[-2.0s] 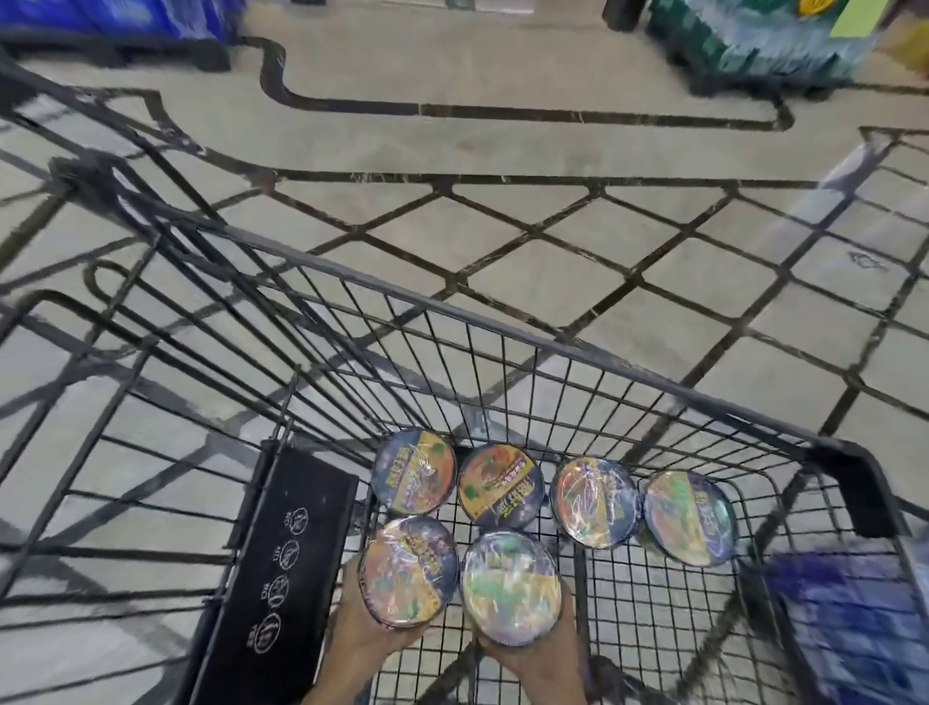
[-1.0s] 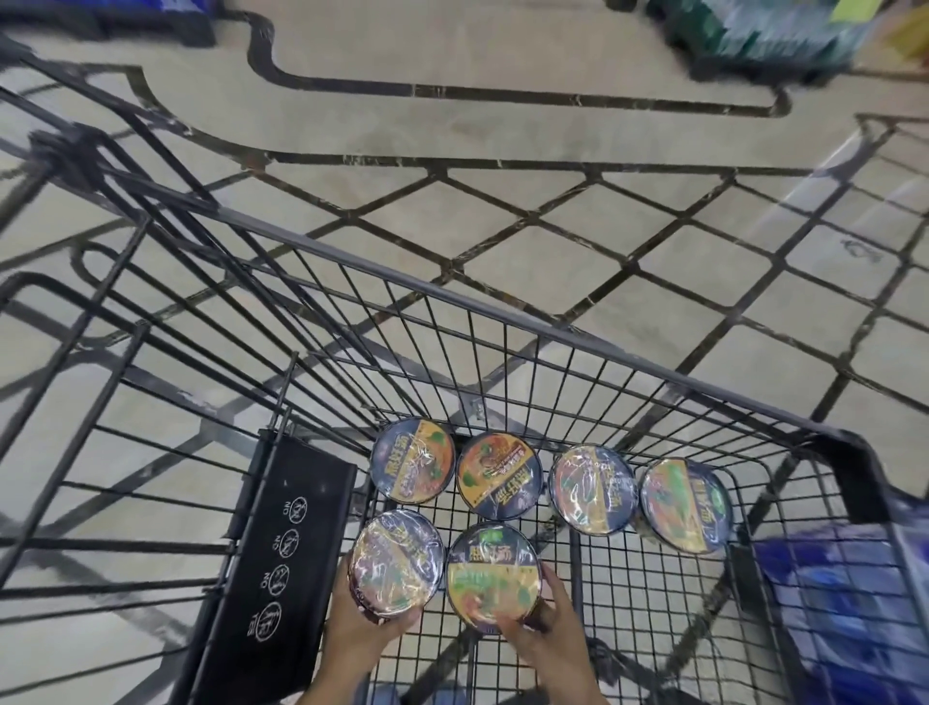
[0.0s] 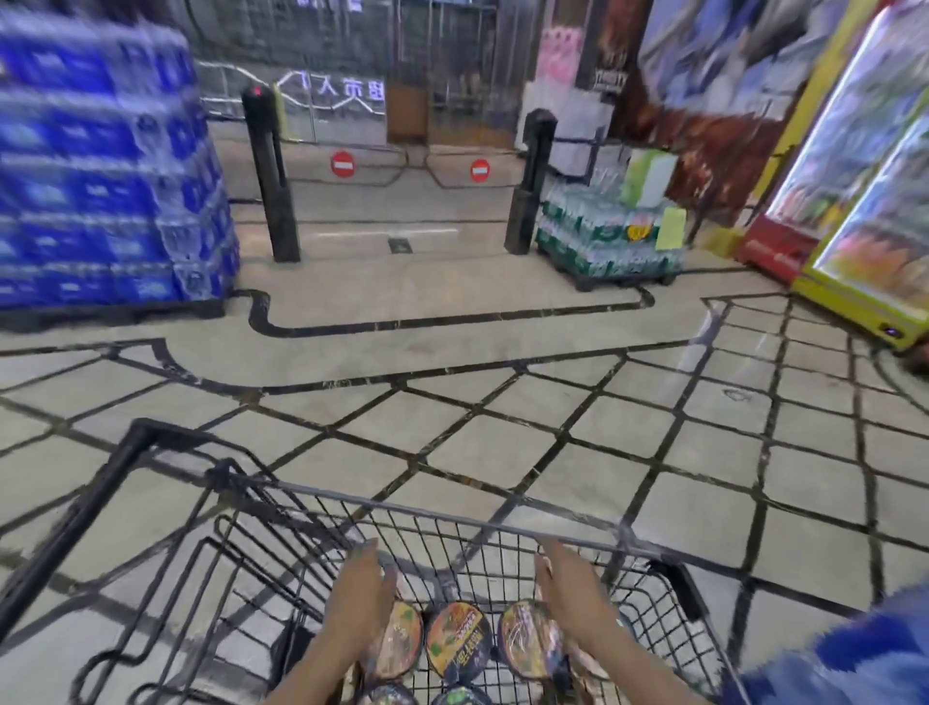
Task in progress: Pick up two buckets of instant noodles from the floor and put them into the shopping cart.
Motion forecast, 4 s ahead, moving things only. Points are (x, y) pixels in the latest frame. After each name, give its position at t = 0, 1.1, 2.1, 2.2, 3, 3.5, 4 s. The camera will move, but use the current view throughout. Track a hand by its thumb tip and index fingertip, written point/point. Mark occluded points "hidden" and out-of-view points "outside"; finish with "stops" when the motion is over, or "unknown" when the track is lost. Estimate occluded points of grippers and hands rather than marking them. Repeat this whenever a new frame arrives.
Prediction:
left hand: (388, 553)/(365, 536) outside unknown
right hand: (539, 553)/(533, 536) outside unknown

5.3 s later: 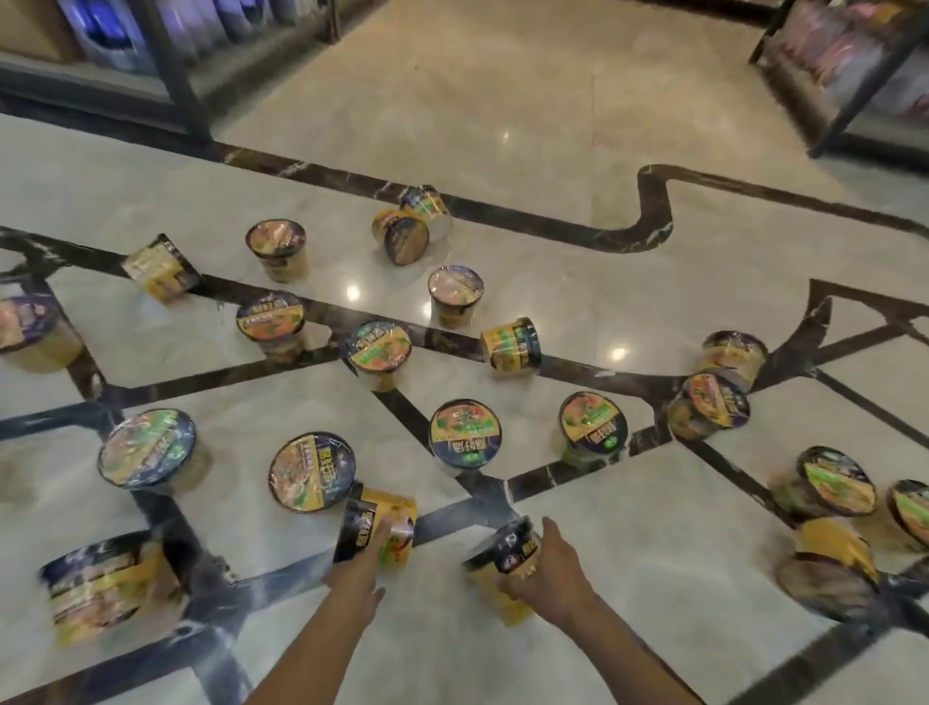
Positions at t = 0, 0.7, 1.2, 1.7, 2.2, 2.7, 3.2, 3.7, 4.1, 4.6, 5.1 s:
yellow instant noodle bucket with green-marked lid: (377, 526) (328, 447) hidden hidden hidden hidden hidden hidden hidden hidden hidden
yellow instant noodle bucket with purple-marked lid: (507, 570) (576, 463) hidden hidden hidden hidden hidden hidden hidden hidden hidden
left hand: (395, 515)/(364, 545) (361, 417)/(314, 452) unknown
right hand: (490, 579)/(542, 520) (541, 427)/(574, 436) unknown

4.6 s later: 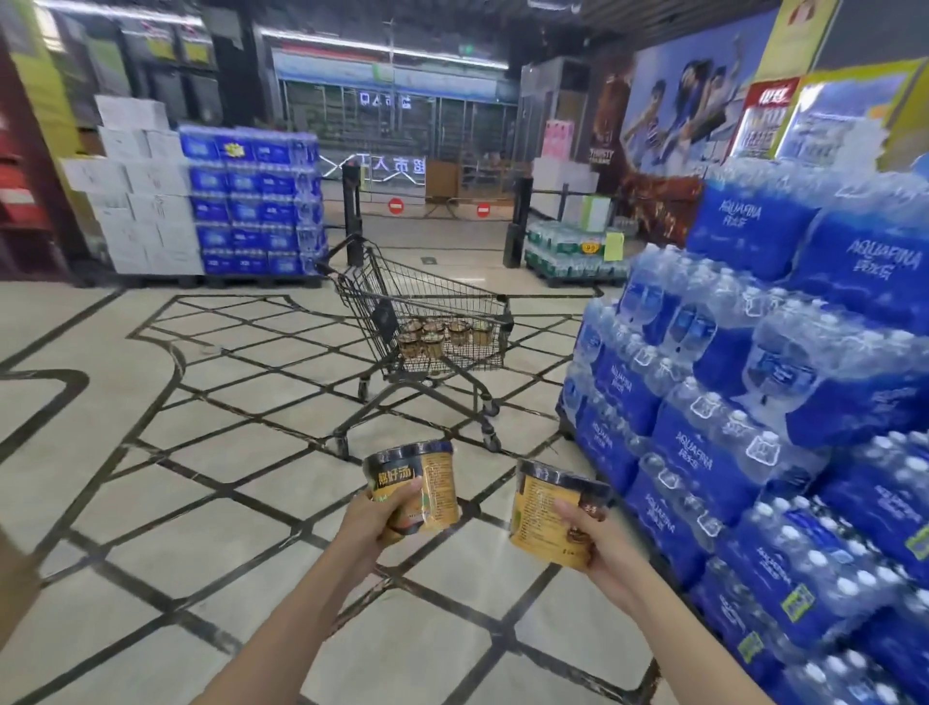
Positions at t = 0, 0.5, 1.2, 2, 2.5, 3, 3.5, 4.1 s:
yellow instant noodle bucket with green-marked lid: (414, 487) (424, 362) (418, 285) (450, 271) (457, 310) (458, 335) stops
yellow instant noodle bucket with purple-marked lid: (559, 515) (517, 365) (475, 288) (483, 274) (481, 305) (481, 328) stops
left hand: (420, 489)/(414, 487) (430, 363)/(421, 369) (424, 282)/(415, 293) (458, 274)/(440, 275) (464, 316)/(452, 317) (465, 341)/(451, 343) stops
right hand: (551, 510)/(549, 493) (510, 362)/(513, 366) (471, 288)/(477, 296) (476, 284)/(488, 285) (472, 312)/(485, 320) (472, 339)/(485, 342) (475, 342)/(490, 347) (470, 334)/(488, 341)

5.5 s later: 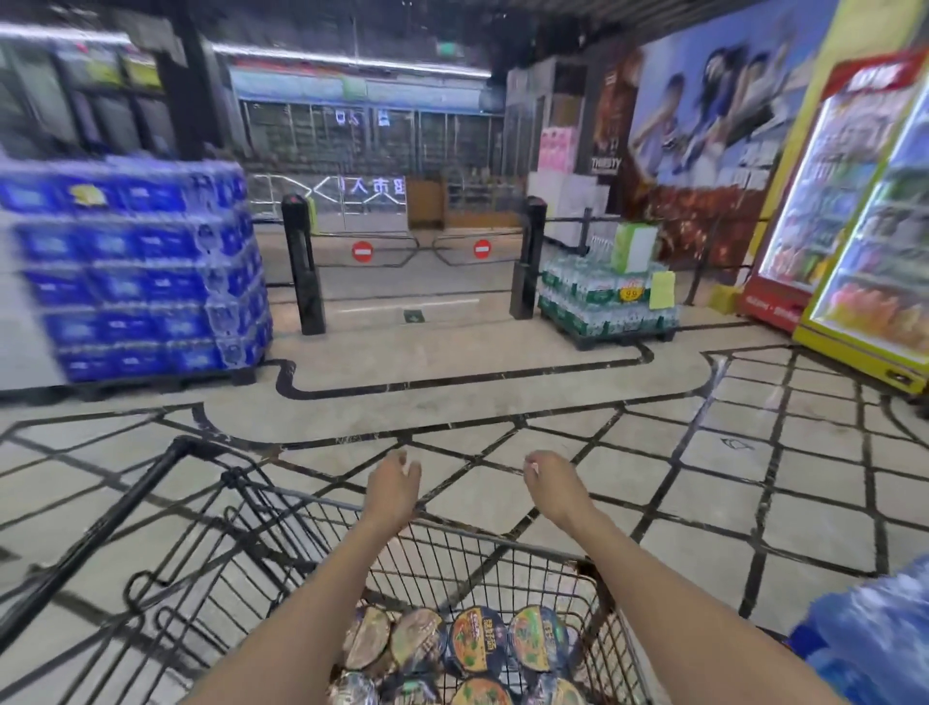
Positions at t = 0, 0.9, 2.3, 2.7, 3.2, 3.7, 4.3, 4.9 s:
left hand: (415, 461)/(403, 455) (455, 448)/(447, 415) unknown
right hand: (531, 464)/(527, 479) (585, 439)/(580, 428) unknown

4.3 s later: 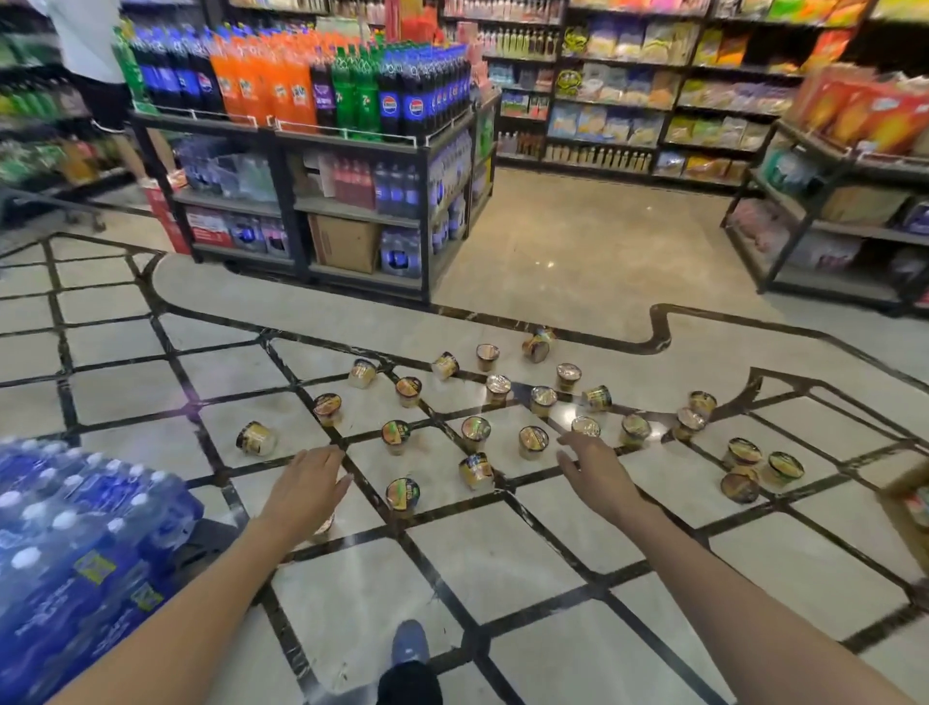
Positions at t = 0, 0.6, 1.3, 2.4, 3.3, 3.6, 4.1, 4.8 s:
yellow instant noodle bucket with green-marked lid: (402, 496) (402, 496) (401, 498) (409, 452) (404, 320) (373, 305) (171, 435) hidden
yellow instant noodle bucket with purple-marked lid: (476, 470) (476, 470) (473, 470) (483, 441) (506, 302) (470, 283) (263, 331) hidden
left hand: (350, 470)/(343, 450) (383, 404)/(376, 394) (410, 514)/(382, 488) (423, 447)/(397, 445) (406, 294)/(401, 300) (383, 271)/(372, 297) (174, 384)/(170, 431) unknown
right hand: (561, 452)/(559, 442) (506, 385)/(508, 383) (464, 471)/(484, 461) (468, 446)/(490, 433) (494, 287)/(504, 302) (460, 273)/(467, 284) (280, 333)/(263, 336) unknown

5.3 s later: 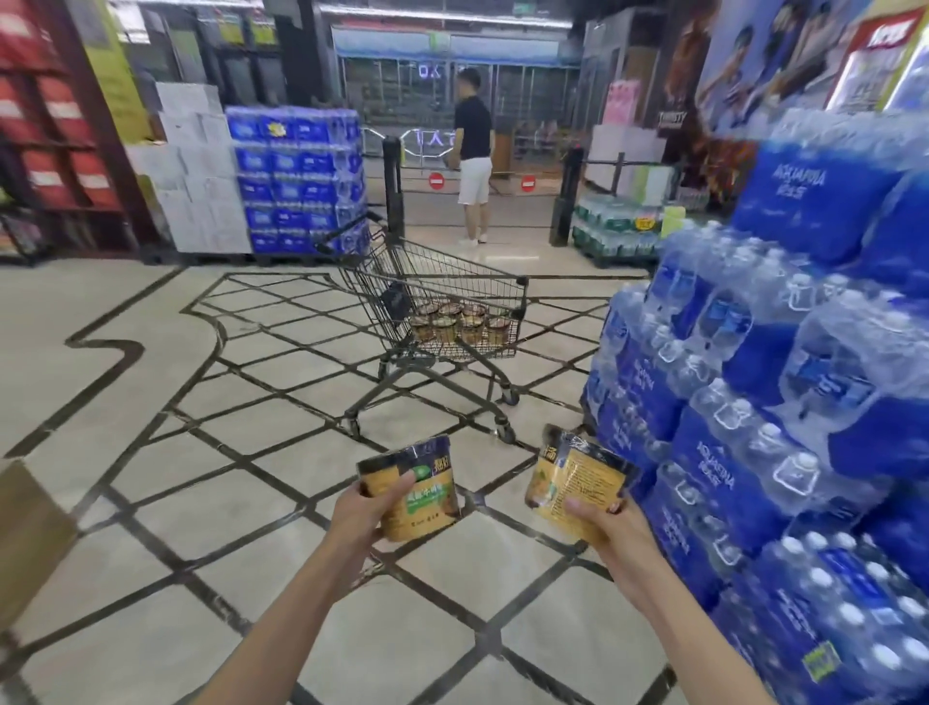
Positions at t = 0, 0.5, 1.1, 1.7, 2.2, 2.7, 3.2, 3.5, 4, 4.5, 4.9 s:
yellow instant noodle bucket with green-marked lid: (411, 488) (406, 364) (384, 302) (393, 243) (408, 255) (414, 292) (419, 318) (418, 317) (415, 337) (412, 343) (411, 345)
yellow instant noodle bucket with purple-marked lid: (579, 484) (523, 353) (473, 288) (454, 246) (450, 267) (441, 304) (443, 318) (437, 327) (442, 333) (438, 336) (437, 340)
left hand: (414, 478)/(407, 478) (412, 351)/(401, 362) (390, 291)/(381, 301) (399, 236)/(388, 242) (413, 249)/(405, 258) (416, 293)/(414, 294) (416, 322)/(417, 317) (417, 313)/(414, 324) (414, 334)/(410, 339) (407, 343)/(403, 341) (406, 346)/(399, 346)
right hand: (564, 517)/(571, 477) (513, 360)/(519, 352) (460, 287)/(472, 293) (442, 246)/(458, 250) (443, 268)/(459, 268) (439, 308)/(446, 305) (443, 308)/(452, 327) (444, 327)/(444, 325) (447, 332)/(448, 331) stops

